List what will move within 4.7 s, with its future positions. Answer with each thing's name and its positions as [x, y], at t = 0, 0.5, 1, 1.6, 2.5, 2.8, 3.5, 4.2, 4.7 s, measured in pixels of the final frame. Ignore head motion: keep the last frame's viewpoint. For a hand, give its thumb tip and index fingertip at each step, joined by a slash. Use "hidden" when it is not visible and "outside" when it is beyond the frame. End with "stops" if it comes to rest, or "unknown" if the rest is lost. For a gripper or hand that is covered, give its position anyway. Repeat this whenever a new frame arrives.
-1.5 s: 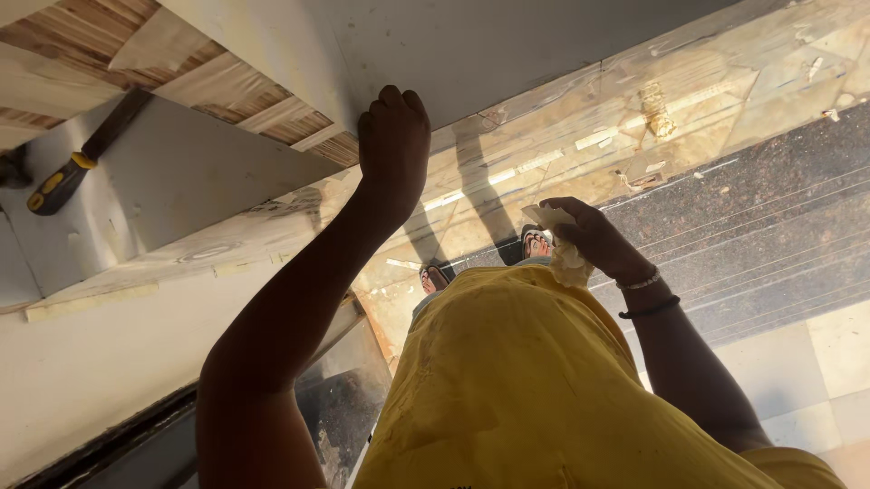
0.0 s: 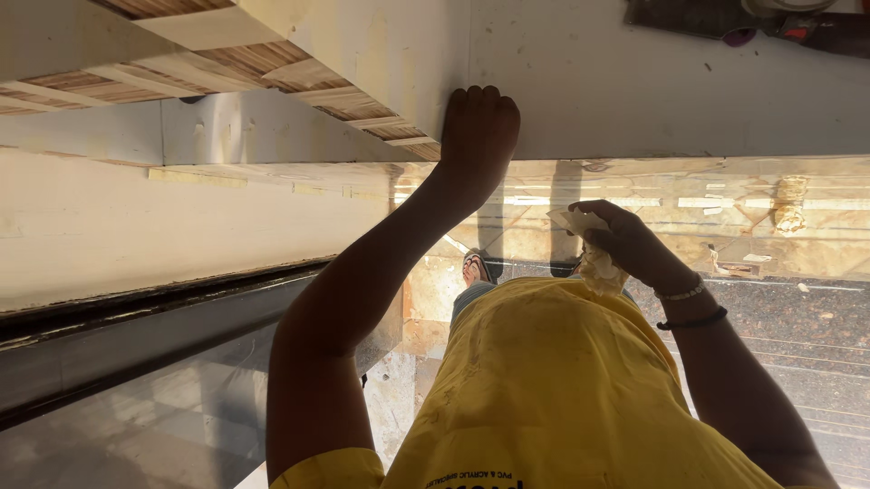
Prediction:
crumpled wad of masking tape: [593, 253] [589, 258] [537, 223] [519, 254] [516, 263] [485, 217] [497, 249] [465, 247] [447, 206]
left hand: [493, 125]/[494, 135] [501, 133]/[498, 140] [513, 229]/[508, 223] [489, 236]/[492, 236] [456, 114]/[452, 116] [451, 194]/[446, 190] [440, 167]/[419, 95] [436, 133]/[431, 118] [422, 197]/[421, 194]
right hand: [585, 233]/[574, 211] [583, 235]/[575, 211] [536, 196]/[514, 189] [502, 223]/[488, 218] [518, 230]/[506, 223] [485, 177]/[464, 173] [493, 230]/[484, 212] [465, 219]/[454, 209] [446, 196]/[441, 171]

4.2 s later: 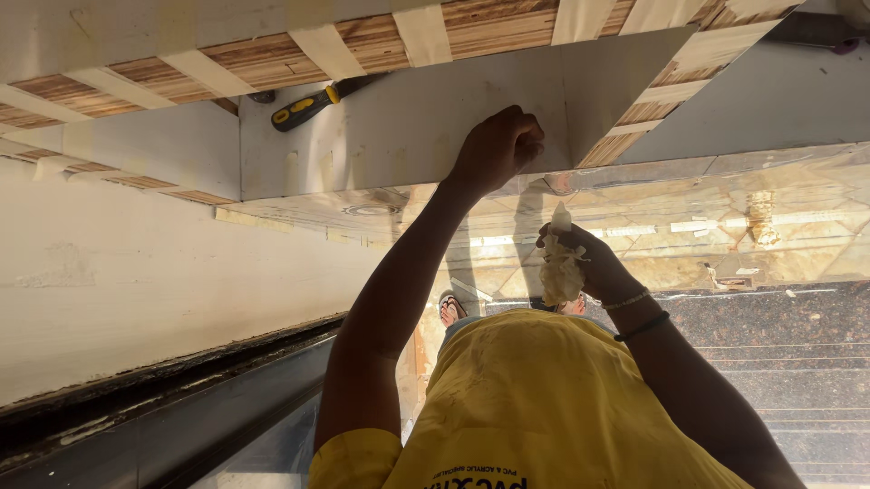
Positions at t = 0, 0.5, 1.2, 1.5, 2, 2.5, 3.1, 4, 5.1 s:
crumpled wad of masking tape: [560, 265] [540, 225] [638, 262] [596, 257] [568, 262] [526, 223] [577, 273] [494, 224] [535, 277]
left hand: [542, 152]/[537, 138] [526, 215]/[522, 213] [511, 188]/[503, 140] [515, 189]/[501, 145] [499, 155]/[494, 139] [504, 184]/[501, 179] [472, 180]/[449, 152] [453, 153]/[447, 155] [435, 192]/[405, 169]
right hand: [561, 236]/[541, 230] [540, 215]/[530, 192] [648, 231]/[635, 242] [610, 222]/[596, 233] [571, 227]/[557, 234] [519, 215]/[511, 195] [562, 248]/[557, 254] [492, 199]/[470, 196] [526, 244]/[514, 253]

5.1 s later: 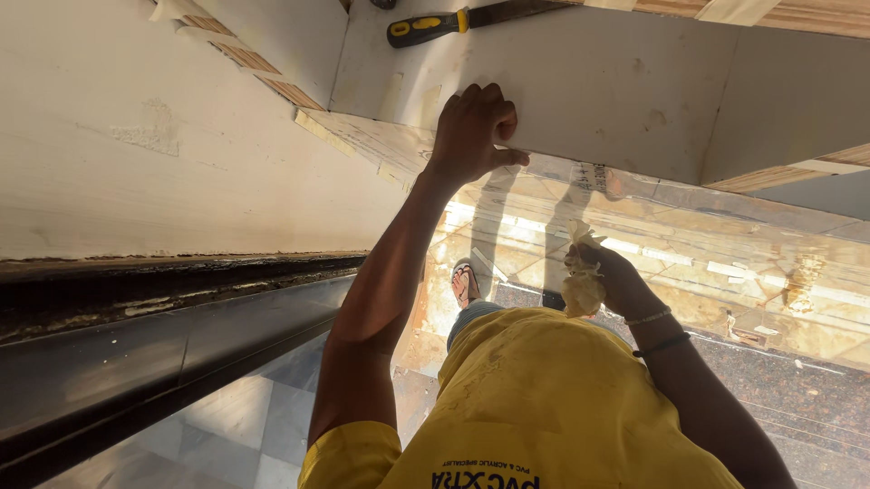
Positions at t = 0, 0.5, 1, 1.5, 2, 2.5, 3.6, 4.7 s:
crumpled wad of masking tape: [583, 278] [561, 229] [530, 220] [591, 281] [584, 273] [516, 241] [544, 254] [446, 233]
left hand: [525, 163]/[505, 128] [521, 111]/[514, 111] [521, 251]/[514, 248] [541, 243]/[544, 233] [477, 131]/[480, 112] [473, 113]/[471, 109] [557, 263]/[542, 230] [435, 206]/[449, 203]
right hand: [587, 243]/[570, 248] [569, 193]/[545, 199] [532, 190]/[515, 192] [585, 247]/[560, 227] [587, 243]/[570, 244] [519, 211]/[498, 202] [553, 248]/[540, 241] [478, 142]/[468, 121]

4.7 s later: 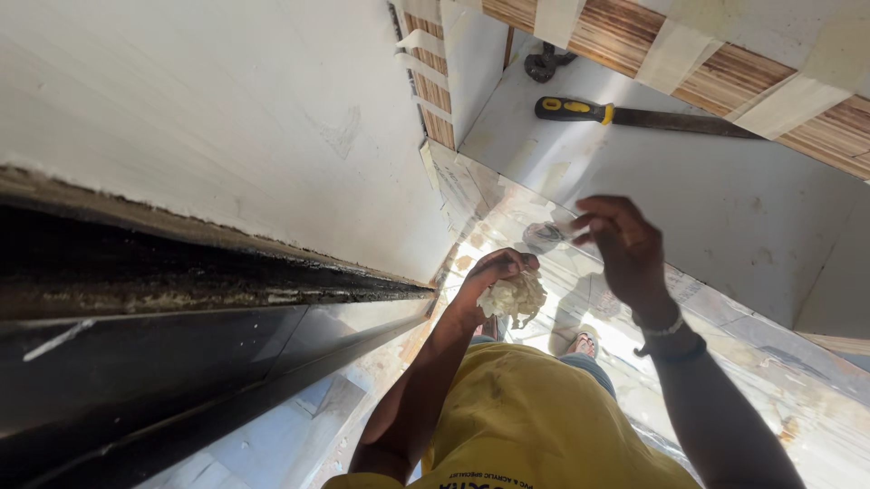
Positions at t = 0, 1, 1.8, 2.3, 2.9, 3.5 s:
crumpled wad of masking tape: [513, 295] [523, 270] [495, 300] [520, 220] [490, 312] [494, 302]
left hand: [511, 266]/[522, 267] [504, 230]/[531, 243] [484, 276]/[486, 251] [512, 171]/[528, 199] [490, 287]/[479, 259] [495, 274]/[497, 259]
right hand: [585, 225]/[578, 202] [559, 197]/[565, 196] [533, 152]/[537, 149] [537, 189]/[538, 193] [507, 152]/[510, 133] [494, 139]/[497, 137]

